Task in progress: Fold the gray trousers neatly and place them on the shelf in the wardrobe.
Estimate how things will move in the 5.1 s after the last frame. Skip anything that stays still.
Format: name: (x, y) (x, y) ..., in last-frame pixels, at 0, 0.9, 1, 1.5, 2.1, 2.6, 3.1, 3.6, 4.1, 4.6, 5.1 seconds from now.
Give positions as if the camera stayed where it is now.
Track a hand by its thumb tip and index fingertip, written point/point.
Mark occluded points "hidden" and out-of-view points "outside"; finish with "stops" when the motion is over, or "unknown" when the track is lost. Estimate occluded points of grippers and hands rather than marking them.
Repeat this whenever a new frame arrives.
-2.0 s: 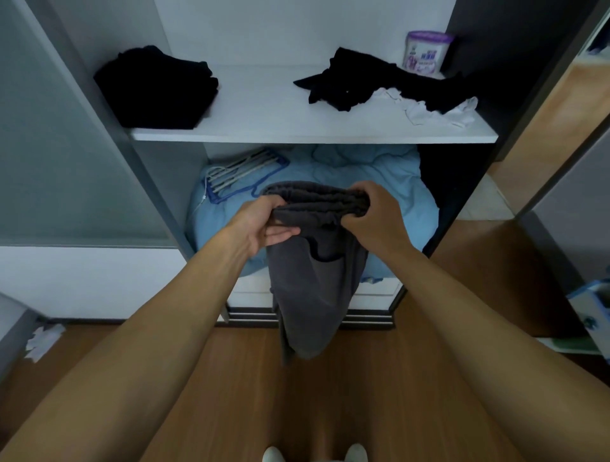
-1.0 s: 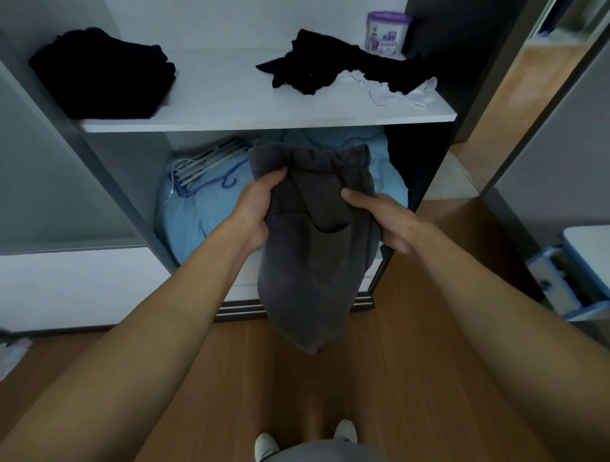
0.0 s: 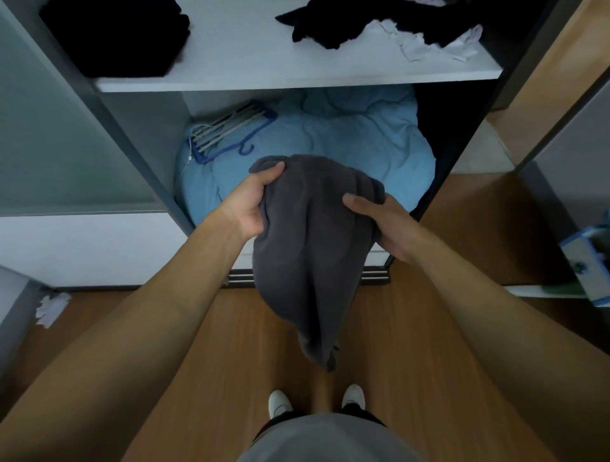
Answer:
gray trousers: (315, 243) (320, 239) (320, 241) (294, 242) (317, 252) (315, 245) (313, 254) (322, 248) (304, 259) (318, 257) (317, 252)
left hand: (286, 168)/(303, 178) (291, 202)/(290, 201) (290, 197)/(293, 195) (264, 176)/(268, 184) (287, 213)/(289, 214) (289, 193)/(297, 202) (253, 197)/(280, 209) (301, 198)/(306, 201) (261, 206)/(279, 211) (276, 216)/(289, 229) (290, 203)/(301, 207)
right hand: (346, 193)/(339, 190) (340, 184)/(341, 192) (351, 178)/(342, 189) (325, 196)/(326, 189) (337, 192)/(327, 203) (342, 216)/(341, 211) (351, 194)/(333, 204) (364, 207)/(349, 213) (339, 215)/(332, 213) (348, 209)/(337, 210) (359, 209)/(348, 212)

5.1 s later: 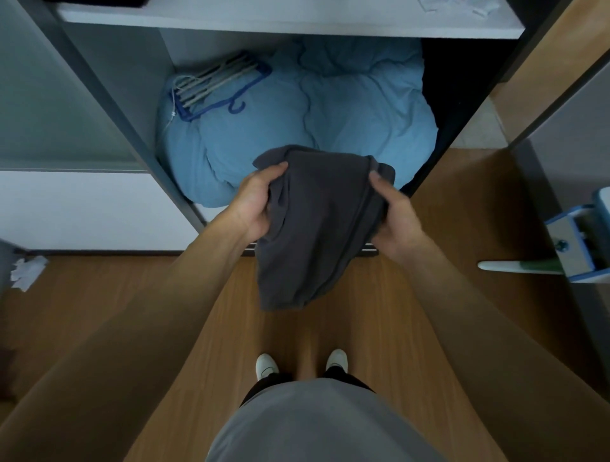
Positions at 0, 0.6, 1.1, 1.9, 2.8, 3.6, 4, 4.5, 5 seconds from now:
gray trousers: (316, 221) (310, 216) (322, 222) (310, 233) (303, 243) (305, 225) (304, 223) (324, 220) (309, 191)
left hand: (289, 166)/(301, 171) (268, 170)/(279, 176) (288, 176)/(292, 177) (295, 206)/(287, 165) (269, 208)/(277, 186) (266, 185)/(269, 172) (267, 160)/(266, 137) (292, 174)/(298, 175) (277, 122)/(295, 129)
right hand: (365, 176)/(352, 179) (347, 174)/(338, 169) (358, 176)/(350, 173) (346, 185)/(363, 171) (345, 214)/(343, 207) (345, 188)/(345, 168) (334, 172)/(323, 164) (358, 129)/(341, 140) (342, 178)/(342, 167)

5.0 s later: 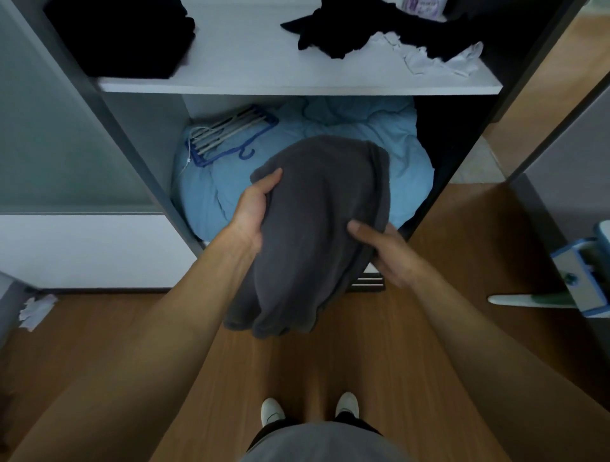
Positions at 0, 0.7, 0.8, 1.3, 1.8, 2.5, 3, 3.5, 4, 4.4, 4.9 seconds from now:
gray trousers: (315, 233) (325, 263) (330, 265) (317, 251) (279, 259) (258, 251) (243, 250) (221, 127) outside (216, 6) (236, 34)
left hand: (286, 174)/(302, 179) (282, 219)/(294, 237) (303, 245)/(303, 243) (289, 224)/(291, 202) (259, 226)/(242, 205) (256, 255)/(239, 189) (245, 228)/(233, 232) (220, 167)/(248, 132) outside (236, 21)/(242, 6) (218, 31)/(204, 12)
right hand: (345, 222)/(345, 211) (347, 197)/(348, 197) (349, 195)/(350, 196) (354, 211)/(356, 224) (317, 271)/(320, 241) (295, 240)/(299, 220) (282, 208)/(300, 200) (291, 80)/(248, 110) outside (266, 17)/(255, 16) (257, 26)/(264, 31)

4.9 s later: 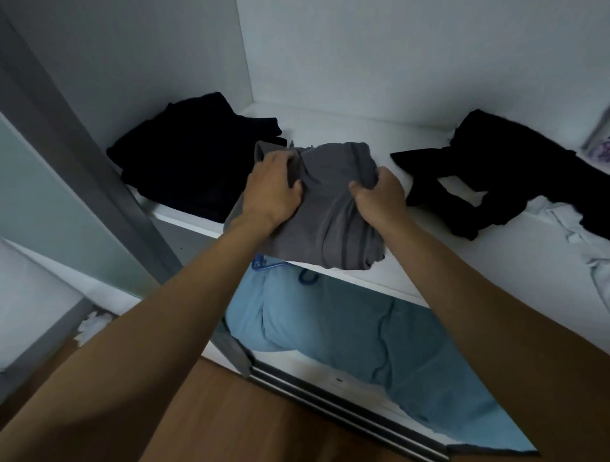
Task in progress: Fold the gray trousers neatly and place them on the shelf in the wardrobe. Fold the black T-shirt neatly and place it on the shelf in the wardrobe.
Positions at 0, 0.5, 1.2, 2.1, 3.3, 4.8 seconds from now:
gray trousers: (316, 205) (322, 198) (311, 193) stops
black T-shirt: (510, 167) (510, 167) (510, 167) (543, 185) (598, 218) (387, 445)
left hand: (301, 180)/(291, 154) (311, 170)/(311, 154) (363, 155)/(366, 146) (534, 244)/(530, 253) (581, 204)/(595, 185) (392, 413)/(398, 418)
right hand: (354, 180)/(362, 181) (367, 175)/(368, 157) (436, 186)/(423, 178) outside outside outside

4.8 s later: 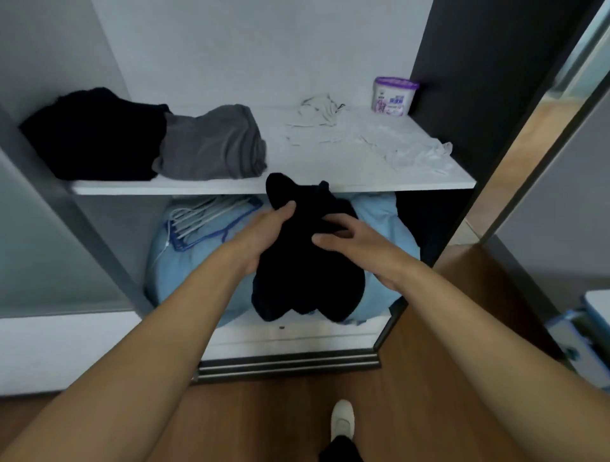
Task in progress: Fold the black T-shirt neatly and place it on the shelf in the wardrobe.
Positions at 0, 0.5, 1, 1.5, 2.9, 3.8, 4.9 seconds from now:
black T-shirt: (307, 255) (274, 348) (328, 360) (368, 326) (365, 344) (347, 386) (341, 408)
left hand: (297, 205)/(303, 218) (256, 281)/(261, 284) (302, 245)/(314, 259) (270, 238)/(283, 254) (306, 314)/(321, 318) (325, 286)/(337, 306) (274, 324)/(269, 338)
right hand: (313, 238)/(316, 224) (297, 325)/(286, 290) (341, 259)/(337, 277) (372, 232)/(362, 235) (388, 239)/(356, 253) (396, 354)/(406, 354) (357, 348)/(394, 354)

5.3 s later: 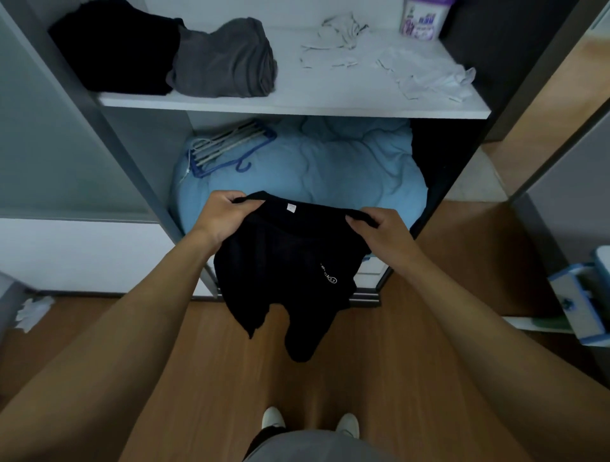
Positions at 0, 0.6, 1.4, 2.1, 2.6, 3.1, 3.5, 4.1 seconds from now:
black T-shirt: (291, 262) (303, 266) (315, 266) (331, 294) (327, 303) (325, 279) (324, 282) (319, 317)
left hand: (265, 201)/(256, 211) (258, 204)/(240, 215) (262, 221)/(251, 222) (290, 261)/(288, 270) (324, 251)/(332, 264) (331, 238)/(327, 262) (329, 252)/(329, 254) (322, 261)/(321, 273)
right hand: (346, 216)/(352, 235) (344, 238)/(340, 228) (375, 241)/(375, 245) (376, 241)/(378, 253) (327, 261)/(331, 266) (338, 258)/(331, 256) (337, 258)/(324, 247) (322, 268)/(329, 262)

